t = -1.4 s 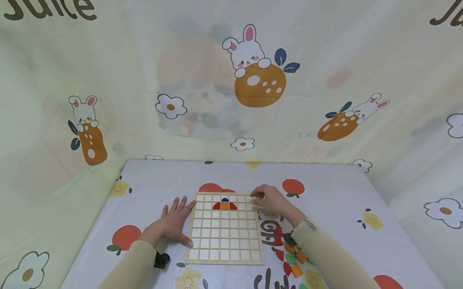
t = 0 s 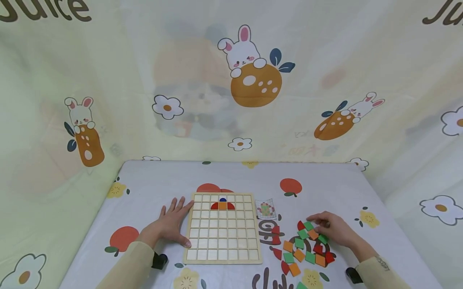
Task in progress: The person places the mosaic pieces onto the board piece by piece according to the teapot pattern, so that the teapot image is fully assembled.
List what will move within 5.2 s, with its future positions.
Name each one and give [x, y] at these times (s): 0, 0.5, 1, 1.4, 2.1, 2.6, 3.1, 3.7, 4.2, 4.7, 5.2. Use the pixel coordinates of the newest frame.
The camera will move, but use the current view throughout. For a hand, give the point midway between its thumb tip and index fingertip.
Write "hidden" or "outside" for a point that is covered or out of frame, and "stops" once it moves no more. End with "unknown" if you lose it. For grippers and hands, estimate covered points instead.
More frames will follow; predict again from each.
green square tile: [308, 226] [309, 226] [311, 223] [299, 217] [265, 208] [235, 211] [222, 212] [218, 213] [215, 213] stops
right hand: [315, 222] [315, 222] [318, 221] [307, 215] [273, 207] [245, 210] [233, 211] [228, 212] [226, 213] stops

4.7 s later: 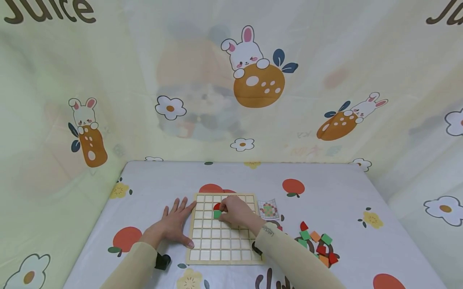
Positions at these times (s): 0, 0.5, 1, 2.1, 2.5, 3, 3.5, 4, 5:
green square tile: [326, 238] [326, 238] [326, 238] [326, 238] [326, 238] [326, 238] [327, 239] [328, 238] [309, 218]
right hand: [228, 214] [226, 213] [231, 208] [294, 203] [317, 214] [332, 231] [332, 237] [334, 237] [315, 217]

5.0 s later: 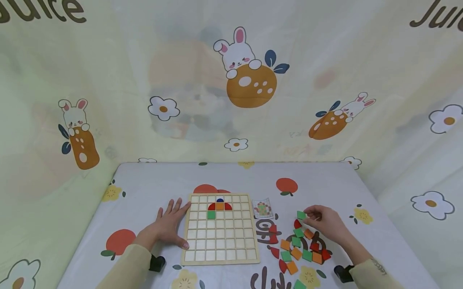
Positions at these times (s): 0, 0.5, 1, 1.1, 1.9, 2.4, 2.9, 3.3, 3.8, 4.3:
green square tile: [302, 215] [267, 210] [244, 212] [240, 213] [225, 213] [221, 214] stops
right hand: [308, 215] [277, 210] [253, 211] [249, 212] [234, 212] [231, 213] [230, 214] [229, 213] [231, 211] [251, 203]

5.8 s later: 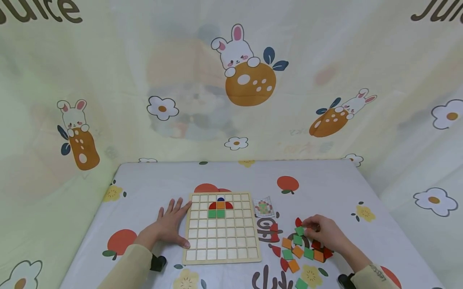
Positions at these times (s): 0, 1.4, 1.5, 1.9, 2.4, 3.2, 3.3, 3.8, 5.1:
green square tile: [300, 230] [298, 224] [295, 222] [283, 216] [264, 211] [242, 210] [240, 211] [232, 212] [229, 213]
right hand: [308, 226] [305, 221] [302, 219] [290, 215] [272, 211] [251, 209] [249, 209] [241, 211] [239, 211]

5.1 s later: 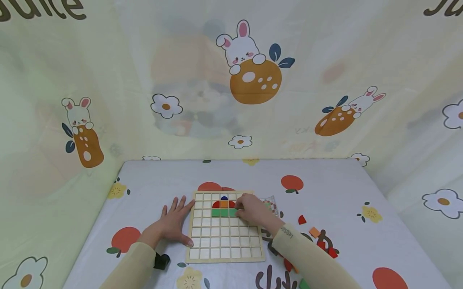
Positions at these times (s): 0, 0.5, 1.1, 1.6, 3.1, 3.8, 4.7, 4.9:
right hand: [242, 210] [243, 210] [248, 208] [245, 205] [307, 216] [310, 231] [308, 237] [309, 237]

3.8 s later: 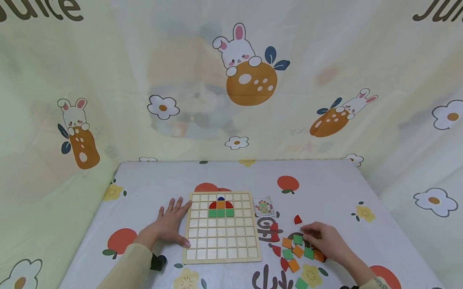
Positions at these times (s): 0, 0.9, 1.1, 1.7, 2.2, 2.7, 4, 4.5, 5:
green square tile: [297, 239] [297, 238] [298, 238] [293, 233] [268, 225] [246, 222] [222, 221] stops
right hand: [306, 230] [304, 236] [304, 236] [299, 232] [276, 225] [256, 221] [232, 220] stops

